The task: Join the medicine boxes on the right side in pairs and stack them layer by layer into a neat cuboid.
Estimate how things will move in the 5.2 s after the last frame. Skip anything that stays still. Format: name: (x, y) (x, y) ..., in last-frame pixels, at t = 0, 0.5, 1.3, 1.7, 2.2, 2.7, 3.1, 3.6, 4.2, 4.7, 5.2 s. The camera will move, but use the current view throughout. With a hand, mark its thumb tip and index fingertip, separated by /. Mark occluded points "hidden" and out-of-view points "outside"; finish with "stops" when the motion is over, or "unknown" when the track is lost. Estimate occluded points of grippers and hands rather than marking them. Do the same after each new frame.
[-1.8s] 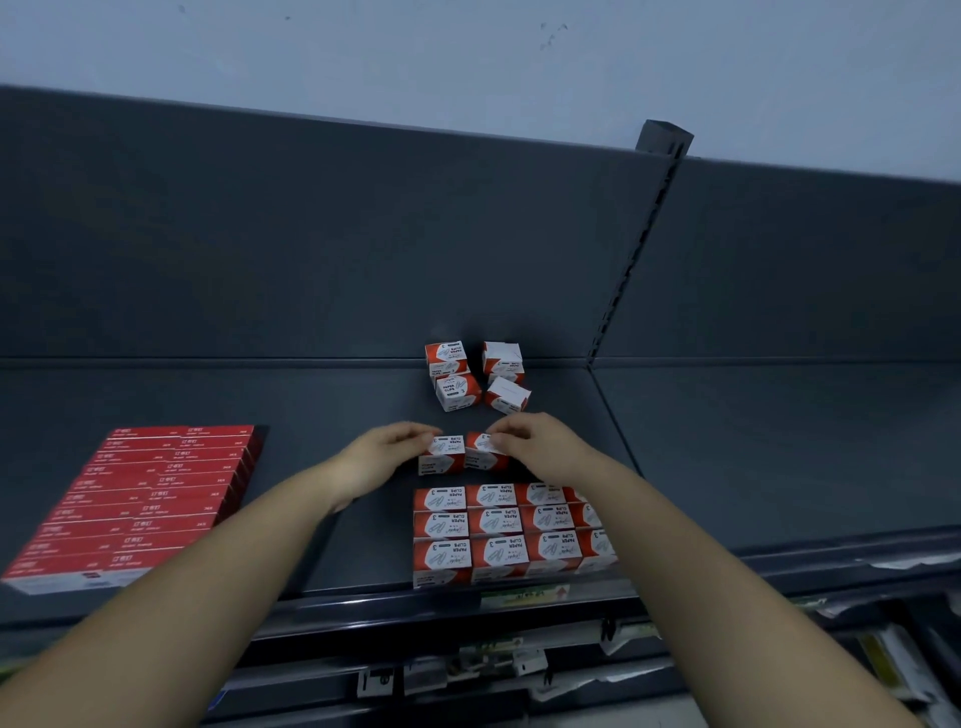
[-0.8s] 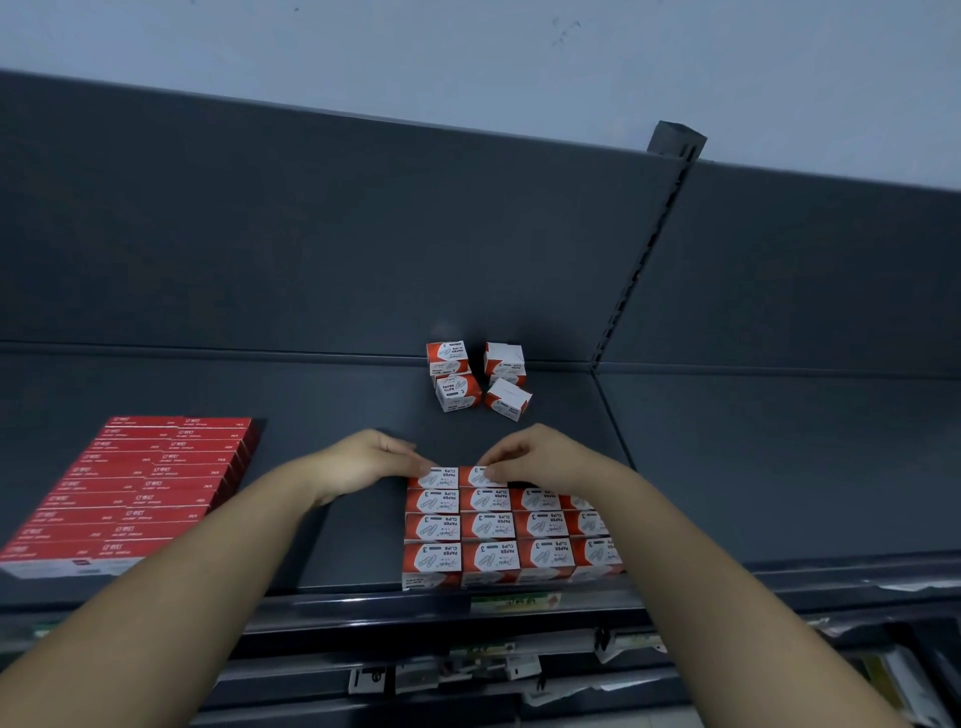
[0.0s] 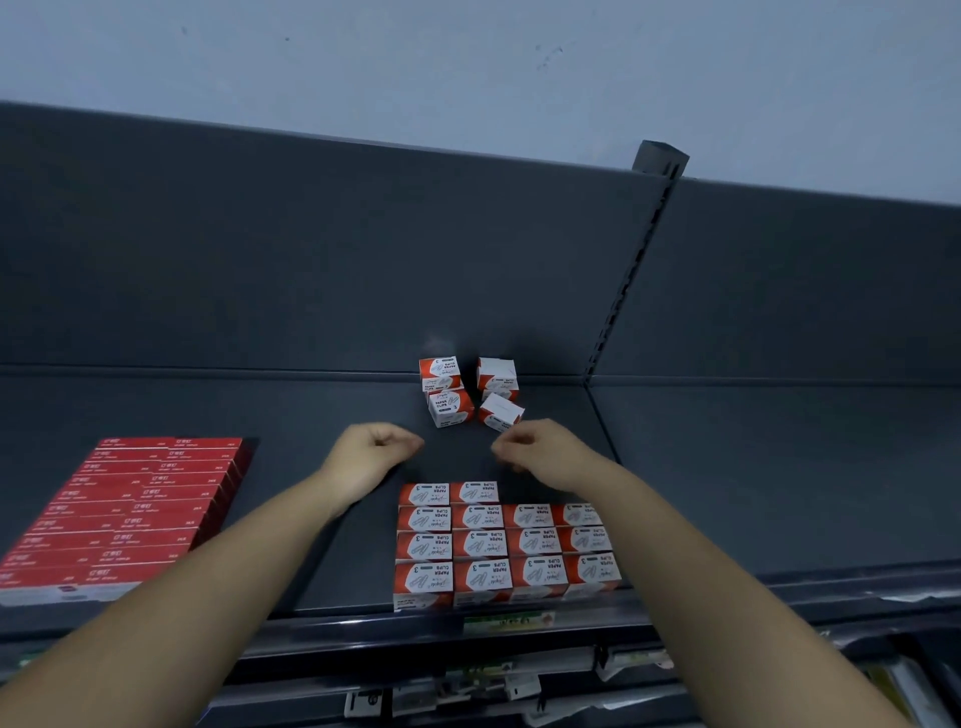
small red and white box: (449, 407) (452, 406) (479, 401) (500, 392) (505, 390) (517, 396) (525, 396) (520, 419) (530, 457) (521, 475) (519, 485)
small red and white box: (500, 413) (502, 412) (524, 408) (545, 395) (559, 394) (562, 399) (568, 395) (564, 401) (573, 444) (563, 473) (562, 483)
left hand: (418, 443)/(425, 444) (453, 423)/(432, 393) (471, 423)/(460, 393) (485, 417)/(480, 381) (495, 416)/(486, 374) (509, 421)/(506, 375) (505, 404)/(512, 377) (507, 420)/(512, 404) (528, 459)/(535, 441) (523, 450)/(530, 456) (522, 476)/(530, 485)
right hand: (492, 445)/(489, 445) (504, 430)/(518, 406) (535, 393)/(518, 403) (555, 367)/(535, 397) (580, 371)/(555, 389) (583, 377)/(558, 392) (590, 377)/(563, 384) (573, 393)/(560, 395) (576, 446)/(573, 431) (574, 460)/(562, 456) (570, 478)/(561, 473)

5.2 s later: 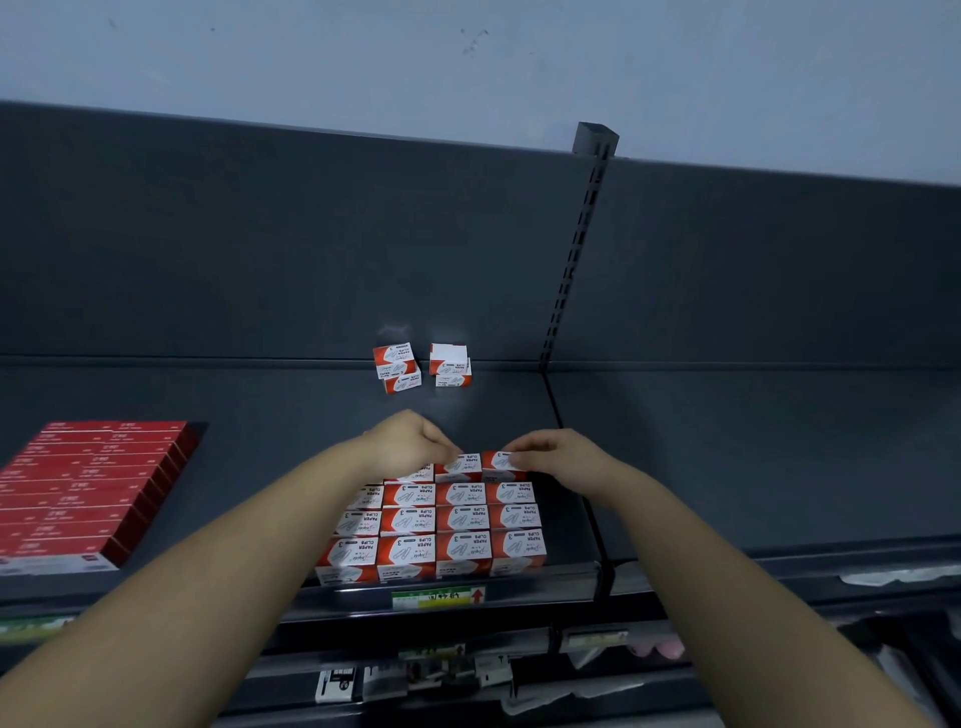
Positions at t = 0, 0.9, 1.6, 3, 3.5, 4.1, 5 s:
small red and white box: (393, 359) (393, 359) (395, 355) (399, 380) (389, 387) (405, 382) (427, 377)
small red and white box: (449, 357) (449, 357) (449, 357) (443, 385) (436, 399) (449, 386) (473, 382)
left hand: (459, 456)/(467, 465) (463, 461)/(468, 469) (383, 390)/(395, 349) (388, 401)/(391, 367) (379, 411)/(381, 377) (395, 404)/(398, 369) (412, 400)/(422, 359)
right hand: (508, 457)/(501, 454) (505, 469)/(499, 465) (457, 408)/(467, 358) (448, 404)/(456, 367) (439, 413)/(445, 387) (454, 400)/(458, 381) (473, 402)/(483, 362)

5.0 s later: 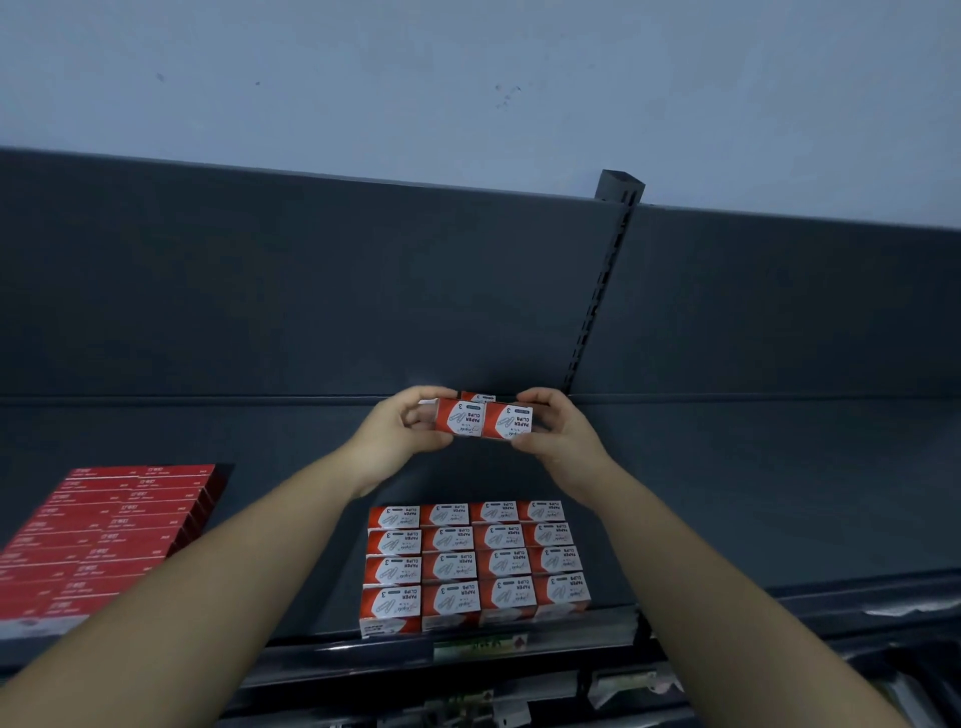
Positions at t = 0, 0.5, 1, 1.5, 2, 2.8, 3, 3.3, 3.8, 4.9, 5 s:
small red and white box: (461, 417) (459, 404) (463, 423) (464, 452) (444, 449) (414, 449) (405, 465) (402, 478) (403, 487) (400, 497) (400, 497)
small red and white box: (508, 422) (515, 419) (539, 426) (514, 444) (497, 445) (464, 447) (454, 461) (446, 477) (447, 483) (445, 494) (445, 494)
left hand: (447, 441)/(456, 400) (450, 420)/(451, 389) (456, 411)/(460, 411) (472, 423)/(481, 439) (455, 422)/(459, 437) (427, 427)/(429, 432) (419, 450)/(419, 451) (414, 474)/(411, 467) (410, 473)/(413, 478) (402, 455)/(410, 457) (396, 443)/(402, 435)
right hand: (507, 442)/(516, 402) (518, 433)/(523, 403) (541, 410)/(521, 407) (518, 429)/(497, 426) (517, 431)/(492, 420) (474, 430)/(462, 425) (460, 450)/(453, 439) (451, 471)/(446, 460) (451, 472)/(435, 469) (458, 457)/(446, 452) (472, 442)/(464, 428)

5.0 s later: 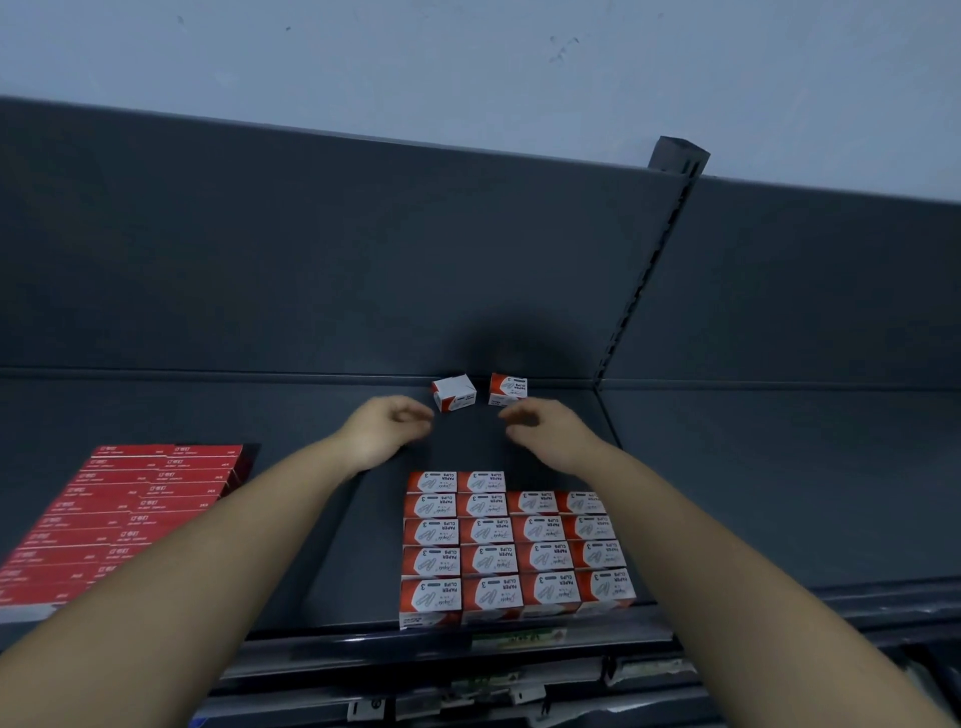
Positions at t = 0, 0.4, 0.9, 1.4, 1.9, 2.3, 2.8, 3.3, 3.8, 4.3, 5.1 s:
small red and white box: (453, 393) (455, 391) (460, 395) (467, 391) (495, 392) (506, 402) (514, 413) (490, 366) (516, 383) (515, 403) (515, 406)
small red and white box: (508, 389) (508, 389) (505, 397) (513, 418) (544, 402) (568, 409) (563, 411) (557, 399) (559, 406) (566, 400) (569, 409)
left hand: (428, 427)/(433, 418) (443, 402)/(438, 365) (458, 410)/(457, 377) (447, 386)/(462, 383) (490, 389)/(496, 391) (500, 384)/(504, 400) (509, 395)/(515, 402) (477, 363)/(485, 343) (520, 407)/(513, 357) (523, 428)/(502, 380) (523, 432)/(503, 384)
right hand: (507, 428)/(497, 412) (519, 435)/(513, 383) (515, 429)/(508, 392) (516, 437)/(515, 406) (533, 416)/(537, 387) (560, 424)/(565, 376) (574, 415)/(558, 394) (568, 410)/(556, 384) (566, 408)/(559, 383) (576, 397)/(567, 375) (594, 393)/(572, 381)

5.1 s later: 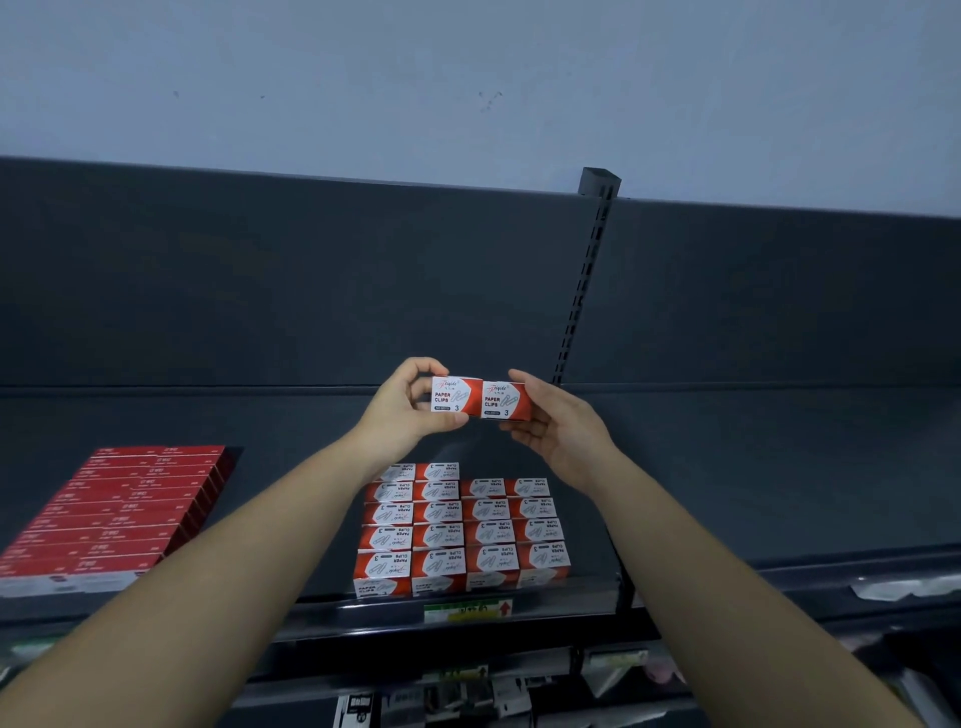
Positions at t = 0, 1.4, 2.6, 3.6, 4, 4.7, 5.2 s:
small red and white box: (456, 396) (490, 456) (481, 467) stops
small red and white box: (506, 399) (536, 450) (523, 464) stops
left hand: (464, 419)/(447, 379) (494, 446)/(482, 435) (469, 440)/(483, 436) (366, 464)/(390, 474) (369, 460)/(390, 459) (384, 598)/(385, 437) (393, 582)/(385, 444)
right hand: (524, 382)/(508, 375) (534, 457)/(540, 439) (534, 461)/(522, 452) (536, 458)/(528, 467) (533, 457)/(526, 463) (427, 570)/(422, 443) (431, 567)/(410, 457)

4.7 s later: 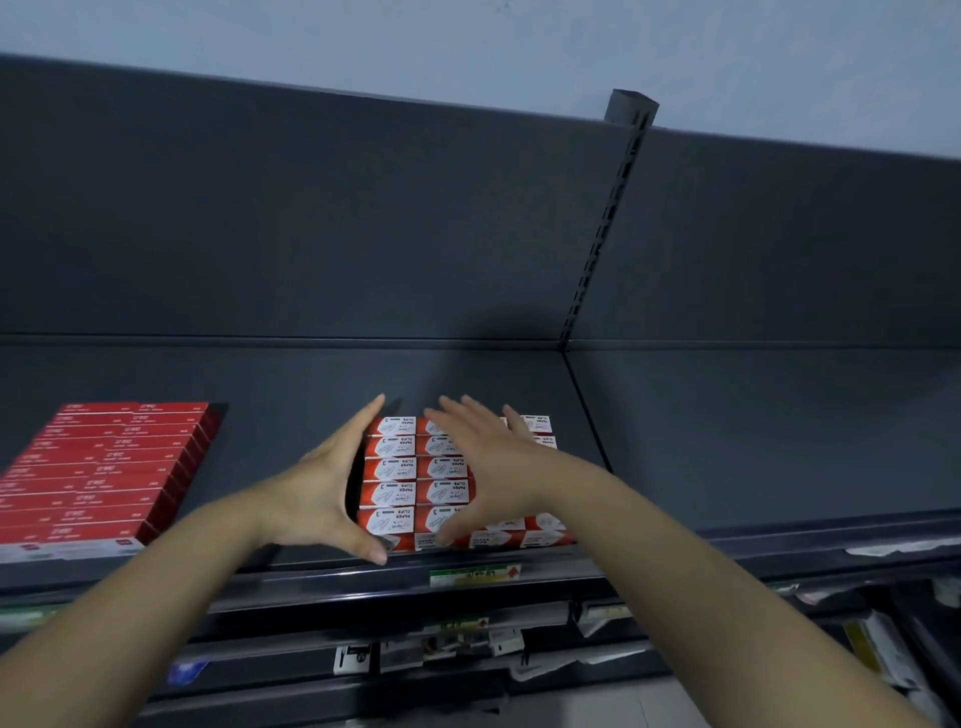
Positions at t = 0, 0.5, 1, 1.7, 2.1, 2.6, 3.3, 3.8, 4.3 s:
left hand: (390, 567)/(387, 396) (398, 550)/(386, 404) (407, 548)/(403, 399) (374, 569)/(406, 405) (381, 556)/(404, 410) (377, 561)/(411, 411) (381, 554)/(413, 419) (395, 544)/(412, 399) (497, 535)/(498, 401)
right hand: (434, 538)/(426, 404) (438, 533)/(413, 417) (438, 541)/(423, 402) (461, 542)/(439, 406) (440, 535)/(414, 415) (443, 541)/(421, 416) (441, 534)/(424, 418) (452, 536)/(429, 403) (523, 544)/(497, 405)

